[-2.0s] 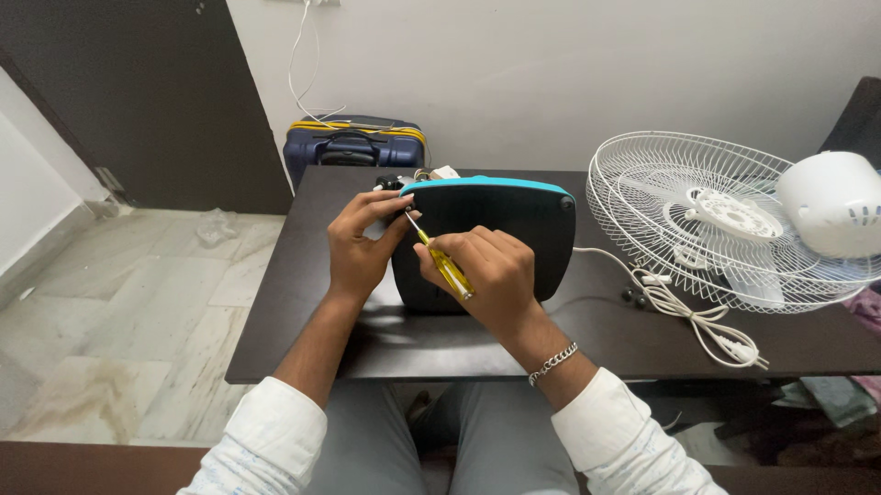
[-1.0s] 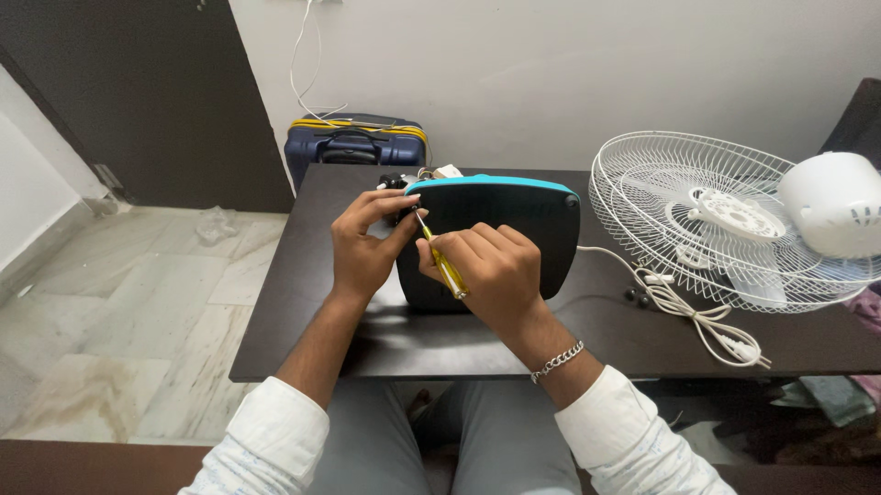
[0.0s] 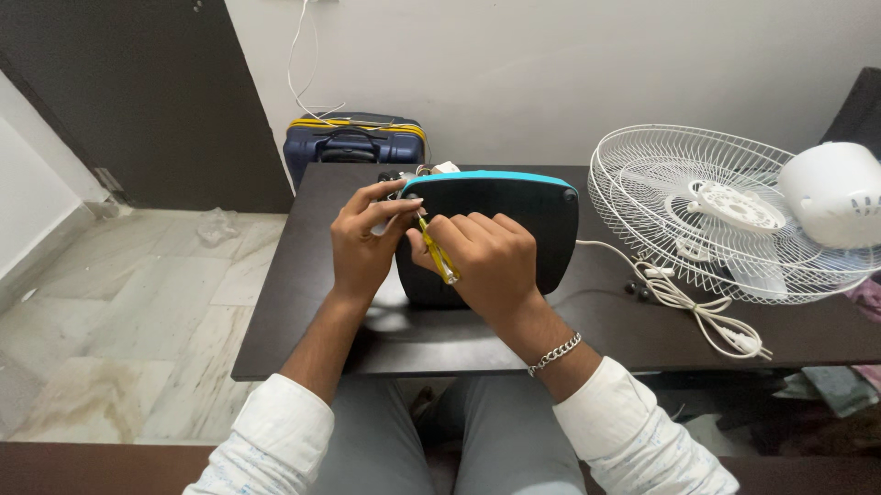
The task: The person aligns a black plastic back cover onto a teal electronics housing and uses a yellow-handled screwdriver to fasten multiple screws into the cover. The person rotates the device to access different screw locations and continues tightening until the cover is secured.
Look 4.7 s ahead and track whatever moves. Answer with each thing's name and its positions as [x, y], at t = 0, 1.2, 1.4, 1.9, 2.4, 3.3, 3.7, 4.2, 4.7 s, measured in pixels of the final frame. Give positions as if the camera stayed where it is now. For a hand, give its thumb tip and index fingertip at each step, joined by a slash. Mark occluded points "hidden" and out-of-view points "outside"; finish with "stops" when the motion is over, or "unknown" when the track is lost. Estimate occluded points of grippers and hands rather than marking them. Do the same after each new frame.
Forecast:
yellow-handled screwdriver: [436, 253] [416, 239] stops
left hand: [414, 210]/[416, 197] [414, 208]/[414, 193] [414, 206]/[416, 192] [413, 206]/[417, 193] [411, 208]/[416, 192] [423, 206]/[410, 180] [422, 204]/[413, 184] [423, 207]/[408, 189] [421, 205]/[411, 193]
right hand: [412, 228]/[446, 243] [406, 270]/[387, 265] [406, 272]/[392, 267] [405, 273]/[390, 264] [398, 268]/[378, 257] [413, 268]/[392, 264] [406, 275]/[387, 275] [406, 272]/[382, 268] [407, 272]/[387, 265]

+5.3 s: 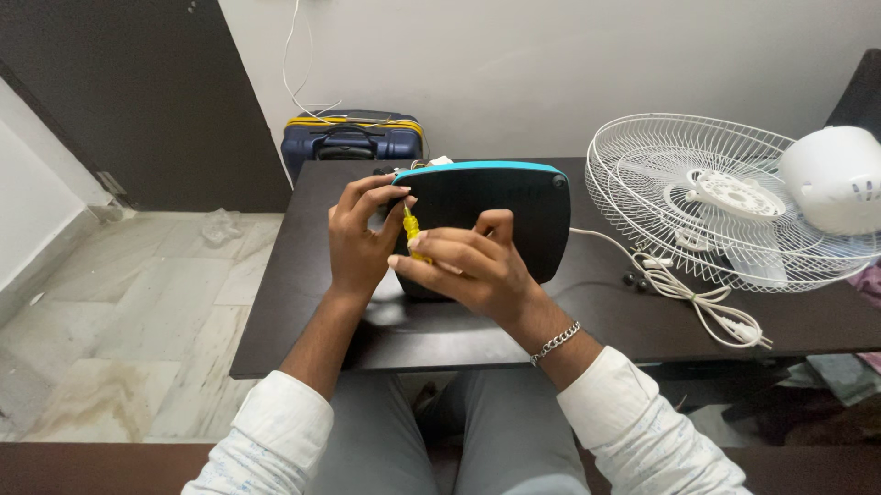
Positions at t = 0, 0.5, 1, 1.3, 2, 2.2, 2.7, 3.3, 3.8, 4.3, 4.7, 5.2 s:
right hand: [403, 266]/[387, 265] [400, 271]/[381, 267] [404, 270]/[387, 265] [391, 267]/[372, 271] [405, 253]/[384, 261] [400, 264]/[385, 252] [392, 270]/[407, 254] [396, 265]/[411, 249] [395, 264]/[402, 245] [398, 260]/[379, 248] [402, 263]/[382, 249] [405, 259]/[395, 253]

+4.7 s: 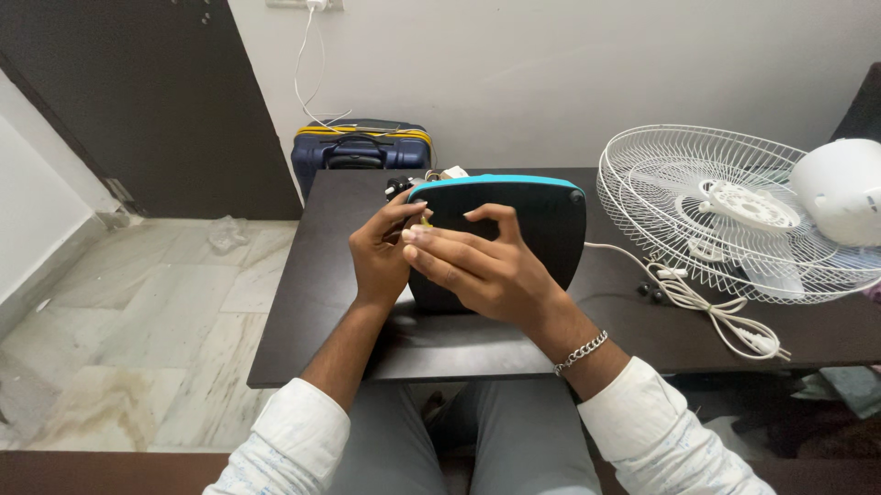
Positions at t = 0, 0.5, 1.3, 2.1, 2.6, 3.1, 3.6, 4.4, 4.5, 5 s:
yellow-handled screwdriver: [425, 230] [425, 231] [425, 231] [423, 224] [429, 235] [431, 235] [436, 245] [435, 242] [437, 242] [432, 234]
right hand: [423, 272]/[404, 258] [426, 268]/[417, 262] [427, 275]/[414, 258] [428, 269]/[405, 258] [430, 269]/[423, 263] [423, 273]/[421, 261] [431, 277]/[421, 266] [429, 264]/[413, 252] [433, 271]/[415, 260] [437, 271]/[417, 265]

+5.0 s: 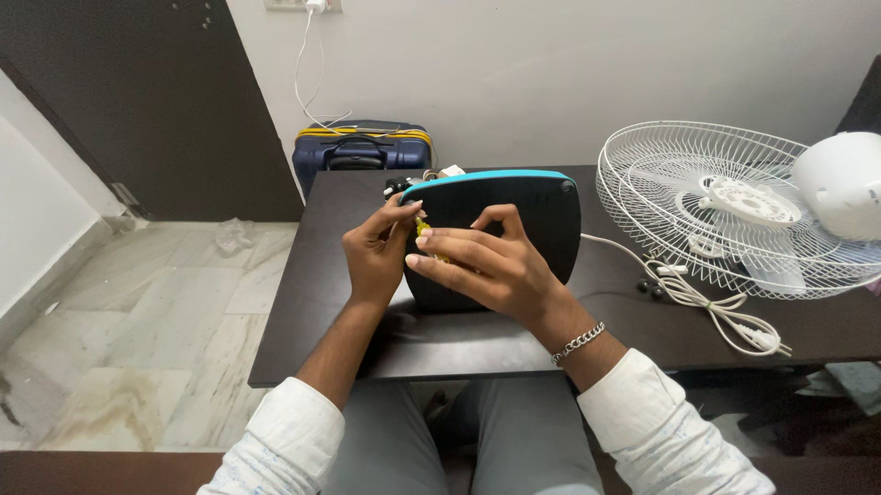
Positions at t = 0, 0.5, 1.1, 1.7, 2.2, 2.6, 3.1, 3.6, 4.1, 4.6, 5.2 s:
yellow-handled screwdriver: [425, 234] [423, 233] [421, 237] [420, 239] [589, 271] [653, 283] [651, 276] [652, 268] [534, 311] [546, 298] [595, 300]
small black rubber foot: [641, 286] [641, 286] [641, 286] [641, 286] hidden hidden hidden [616, 270] [551, 269] [550, 272] [566, 301]
left hand: [411, 213]/[417, 201] [416, 214]/[411, 191] [419, 215]/[420, 200] [416, 213]/[416, 199] [425, 211]/[414, 194] [502, 228]/[498, 220] [580, 254]/[585, 246] [520, 266]/[518, 257] [536, 319]/[594, 368] [468, 308]/[509, 336] [501, 295]/[490, 269]
right hand: [430, 271]/[410, 265] [424, 282]/[407, 273] [416, 284]/[402, 275] [419, 276]/[412, 270] [608, 237]/[601, 230] [646, 292]/[639, 275] [651, 282]/[646, 274] [620, 280]/[619, 271] [561, 269]/[535, 268] [563, 266]/[545, 267] [568, 307]/[568, 290]

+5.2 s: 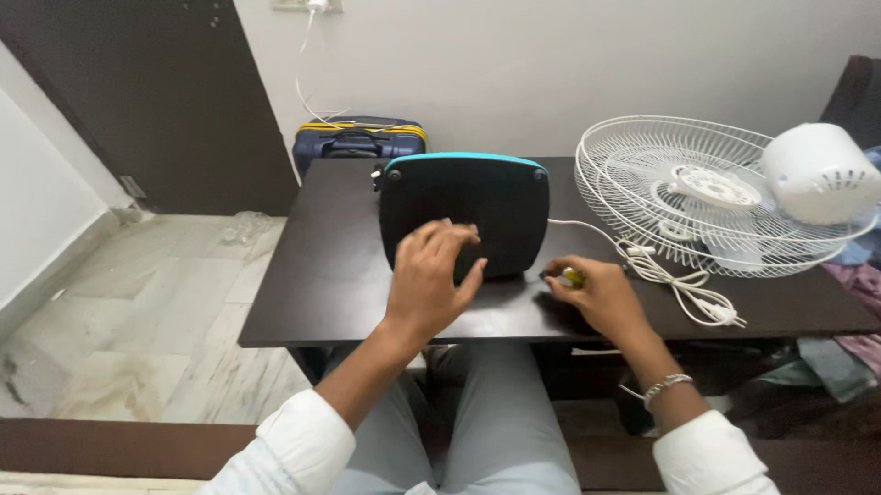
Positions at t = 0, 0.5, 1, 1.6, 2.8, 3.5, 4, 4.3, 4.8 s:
black and teal fan base: [464, 217] [464, 217] [464, 217] [484, 218] [488, 220] [485, 195] [495, 193] [480, 185] [464, 171]
yellow-handled screwdriver: [574, 278] [554, 279] [508, 282] [440, 276] [453, 277] [600, 238] [588, 258] [630, 256] [694, 295]
bundled white power cord: [677, 283] [677, 283] [677, 283] [677, 283] [677, 283] [677, 283] [677, 283] [677, 283] [656, 274]
small black rubber foot: [545, 276] [533, 275] [484, 278] [412, 274] [423, 277] [567, 230] [558, 256] [595, 255] hidden
left hand: [481, 265]/[471, 240] [516, 202]/[507, 128] [402, 263]/[380, 225] [411, 266]/[412, 239] [417, 271]/[413, 241] [427, 203]/[408, 178] [449, 190]/[430, 159] [425, 192]/[411, 172] [399, 189]/[392, 175]
right hand: [548, 284]/[549, 269] [538, 284]/[541, 271] [487, 289]/[490, 275] [423, 280]/[428, 270] [432, 283]/[440, 272] [571, 234]/[569, 233] [563, 259]/[558, 260] [599, 260]/[597, 262] [677, 310]/[687, 299]

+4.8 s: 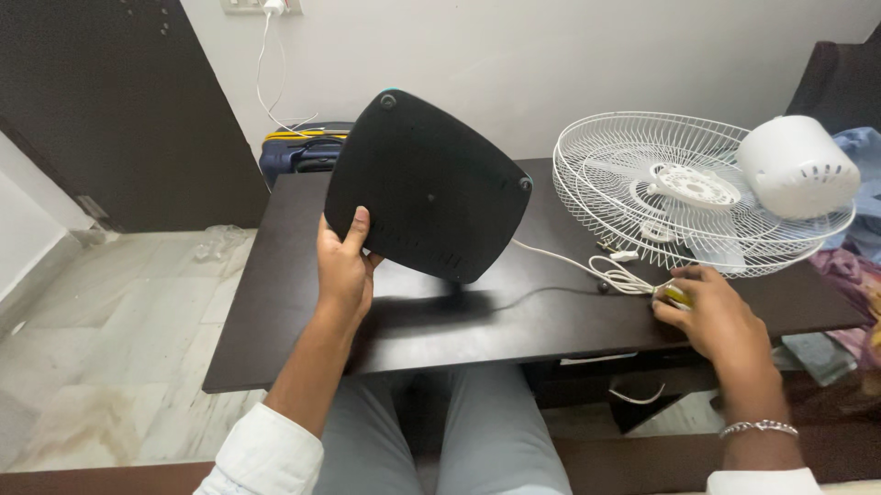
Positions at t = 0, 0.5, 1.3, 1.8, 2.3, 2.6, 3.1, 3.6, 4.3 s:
black and teal fan base: [428, 188] [439, 197] [432, 222] [428, 236] [428, 240] [429, 238] [441, 234] [450, 230] [451, 229]
yellow-handled screwdriver: [676, 294] [672, 291] [603, 258] [560, 256] [571, 248] [554, 265] [505, 297] [423, 294] [409, 295]
bundled white power cord: [636, 281] [637, 261] [554, 247] [527, 257] [545, 284] stops
small black rubber foot: hidden hidden [567, 252] [543, 257] [533, 246] [517, 265] [481, 297] [400, 294] [381, 293]
left hand: [362, 208]/[355, 192] [374, 221]/[366, 206] [370, 248]/[357, 223] [379, 278]/[359, 255] [322, 294]/[346, 249] [360, 301]/[360, 248] [379, 281]/[370, 253] [374, 285]/[371, 252] [374, 286]/[379, 250]
right hand: [659, 311]/[668, 298] [653, 290]/[663, 275] [569, 257]/[575, 248] [540, 263]/[553, 247] [539, 256]/[539, 254] [522, 269]/[521, 261] [483, 309]/[486, 295] [402, 303]/[403, 288] [390, 305]/[391, 288]

